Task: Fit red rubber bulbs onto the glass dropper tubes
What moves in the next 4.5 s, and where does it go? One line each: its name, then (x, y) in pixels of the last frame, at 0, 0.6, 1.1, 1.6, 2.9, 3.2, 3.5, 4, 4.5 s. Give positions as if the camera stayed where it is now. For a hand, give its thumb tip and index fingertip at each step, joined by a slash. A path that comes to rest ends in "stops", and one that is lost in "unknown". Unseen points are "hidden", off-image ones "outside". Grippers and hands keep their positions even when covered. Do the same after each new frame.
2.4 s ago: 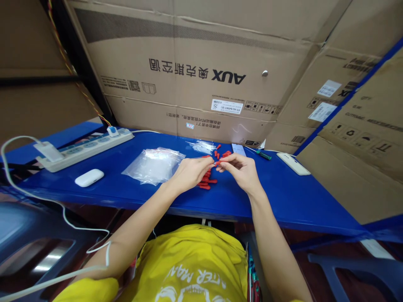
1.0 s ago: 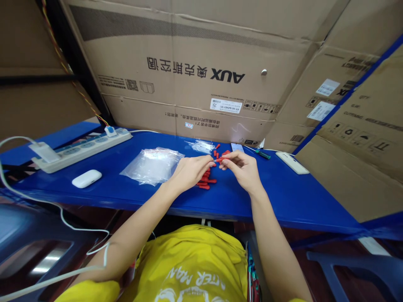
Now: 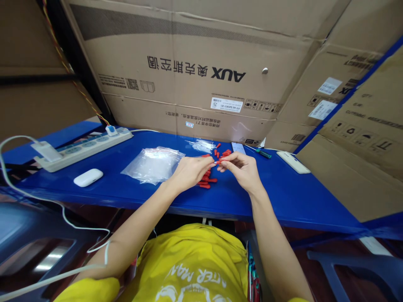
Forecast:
left hand: (212, 165)/(208, 170) (212, 165)/(210, 169) (211, 165)/(208, 170) (211, 161)/(211, 165) (213, 164)/(210, 169) (213, 163)/(211, 169) (211, 161)/(212, 161) (189, 144)/(189, 142) (187, 142)/(189, 141)
right hand: (221, 162)/(223, 163) (221, 160)/(223, 161) (218, 163)/(220, 164) (222, 159)/(223, 157) (220, 162)/(222, 162) (221, 160)/(222, 159) (216, 161)/(217, 160) (203, 149)/(203, 150) (211, 149)/(208, 152)

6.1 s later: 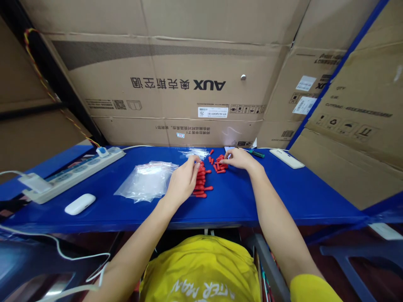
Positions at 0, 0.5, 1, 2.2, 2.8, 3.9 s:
clear glass dropper tube: (198, 163) (201, 165) (201, 165) (202, 165) (204, 167) (205, 169)
red rubber bulb: hidden (225, 158) (232, 150) (210, 165) (209, 167) (212, 169)
left hand: (198, 164)/(200, 164) (201, 166)/(202, 172) (201, 167)/(201, 174) (202, 168)/(199, 177) (203, 171)/(201, 178) (204, 173)/(203, 177)
right hand: (220, 162)/(225, 161) (222, 164)/(225, 163) (232, 152)/(226, 153) (208, 170)/(213, 168) (208, 171)/(207, 166) (208, 172)/(207, 169)

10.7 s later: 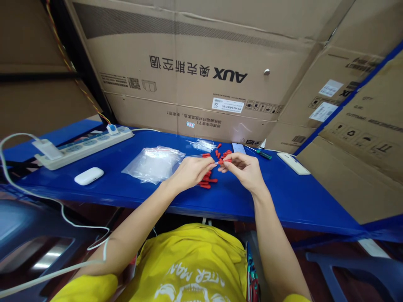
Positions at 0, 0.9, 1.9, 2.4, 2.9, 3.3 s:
clear glass dropper tube: (216, 163) (215, 166) (206, 153) (205, 154) (204, 153) hidden
red rubber bulb: (222, 162) (220, 166) (210, 154) (209, 155) (208, 155) (203, 150)
left hand: (214, 166)/(212, 170) (213, 168)/(211, 174) (207, 150)/(209, 153) (206, 149)/(208, 153) (207, 147)/(208, 155) (201, 141)/(204, 146)
right hand: (223, 164)/(223, 163) (222, 166)/(223, 166) (212, 160)/(209, 162) (212, 160)/(210, 169) (211, 159)/(211, 171) (210, 159)/(209, 164)

